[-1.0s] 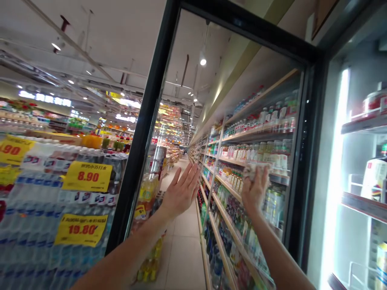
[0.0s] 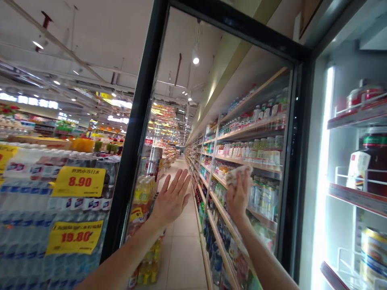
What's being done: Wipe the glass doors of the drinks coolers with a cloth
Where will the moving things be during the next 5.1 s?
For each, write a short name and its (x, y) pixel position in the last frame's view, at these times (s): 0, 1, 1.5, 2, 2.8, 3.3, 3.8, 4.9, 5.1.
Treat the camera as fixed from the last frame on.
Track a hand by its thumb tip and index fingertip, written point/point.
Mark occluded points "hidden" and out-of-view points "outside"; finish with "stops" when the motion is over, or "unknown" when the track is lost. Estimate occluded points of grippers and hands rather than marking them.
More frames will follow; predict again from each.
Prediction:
crumpled whitish cloth: (238, 176) (220, 181) (207, 188) (201, 205) (231, 196) (218, 198) (221, 205) (212, 211) (266, 206)
left hand: (189, 193)/(191, 176) (186, 191)/(190, 175) (186, 192)/(191, 177) (187, 193)/(193, 177) (188, 194)/(193, 180) (191, 206)/(194, 190) stops
right hand: (233, 188)/(240, 174) (223, 194)/(226, 179) (215, 198)/(215, 182) (208, 210)/(206, 195) (230, 206)/(235, 192) (221, 210)/(223, 196) (221, 218)/(223, 202) (217, 220)/(216, 205) (251, 211)/(259, 199)

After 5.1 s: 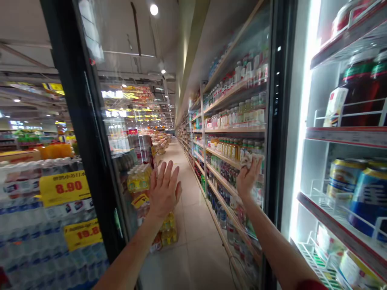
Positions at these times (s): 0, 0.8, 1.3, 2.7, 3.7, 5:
crumpled whitish cloth: (252, 163) (230, 161) (226, 169) (199, 188) (194, 195) (255, 120)
left hand: (179, 183)/(179, 167) (178, 183)/(179, 167) (178, 182)/(179, 168) (177, 183)/(179, 169) (175, 184)/(179, 171) (173, 188)/(178, 177)
right hand: (238, 171)/(245, 158) (225, 169)/(227, 156) (222, 175)/(222, 162) (204, 186)/(196, 177) (200, 195)/(191, 187) (244, 124)/(250, 112)

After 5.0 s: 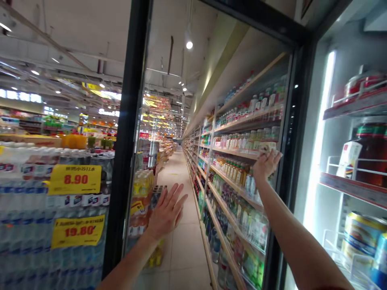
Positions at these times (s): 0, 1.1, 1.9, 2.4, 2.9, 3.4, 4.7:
crumpled whitish cloth: (269, 155) (191, 120) (236, 142) (229, 146) (220, 153) (183, 147) (180, 210)
left hand: (181, 207)/(188, 196) (189, 126)/(191, 112) (228, 138)/(234, 128) (221, 146)/(233, 136) (209, 154)/(222, 147) (178, 158)/(189, 148) (173, 206)/(186, 196)
right hand: (257, 157)/(264, 146) (236, 148)/(244, 135) (241, 150)/(248, 137) (237, 150)/(245, 136) (234, 150)/(239, 136) (230, 150)/(234, 137) (233, 151)/(235, 139)

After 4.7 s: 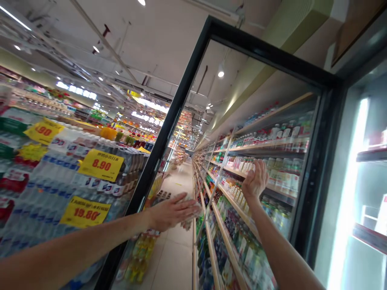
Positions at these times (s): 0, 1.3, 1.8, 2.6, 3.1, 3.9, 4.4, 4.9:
crumpled whitish cloth: (190, 215) (232, 191) (222, 199) (200, 151) (213, 172) (296, 176) (299, 183) (289, 187)
left hand: (184, 210)/(199, 203) (225, 197)/(237, 192) (218, 194)/(232, 194) (197, 166)/(205, 155) (208, 177)/(219, 167) unknown
right hand: (252, 171)/(255, 160) (254, 172)/(257, 161) (255, 173)/(258, 162) (254, 172)/(256, 162) (254, 173)/(256, 162) (287, 166)/(294, 156) (286, 178)/(295, 172) (272, 187)/(279, 178)

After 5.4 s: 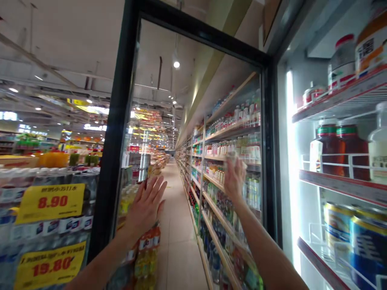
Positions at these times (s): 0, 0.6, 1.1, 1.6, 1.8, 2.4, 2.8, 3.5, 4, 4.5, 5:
crumpled whitish cloth: (233, 163) (248, 181) (253, 191) (252, 207) (210, 204) (181, 215) (192, 204) (222, 211) (220, 211) (214, 206) (228, 202)
right hand: (227, 172)/(227, 161) (236, 185)/(241, 174) (239, 195)/(245, 184) (236, 208)/(242, 197) (205, 218)/(205, 203) (186, 225)/(182, 212) (194, 217)/(193, 203) (213, 224)/(215, 210) (213, 223)/(215, 208) (207, 220)/(208, 205) (216, 216)/(218, 202)

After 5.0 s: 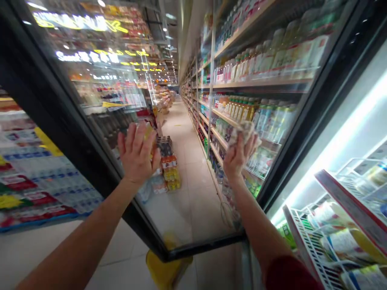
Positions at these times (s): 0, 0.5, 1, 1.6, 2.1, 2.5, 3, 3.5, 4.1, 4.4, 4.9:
crumpled whitish cloth: (244, 135) (244, 122) (202, 130) (202, 137) (219, 103) (198, 116) (210, 118) (239, 108) (271, 115) (221, 132) (247, 132)
left hand: (159, 150)/(155, 131) (159, 146)/(155, 127) (160, 148)/(156, 129) (161, 141)/(157, 124) (161, 141)/(158, 123) (161, 139)/(158, 122) (164, 135)/(162, 120) (162, 135)/(160, 119) (162, 136)/(156, 121) stops
right hand: (224, 151)/(229, 136) (224, 140)/(232, 123) (196, 147)/(196, 132) (206, 142)/(199, 129) (209, 127)/(203, 111) (207, 128)/(198, 114) (210, 128)/(202, 116) (232, 125)/(234, 110) (257, 123)/(272, 110) (224, 139)/(222, 127) (235, 137)/(243, 123)

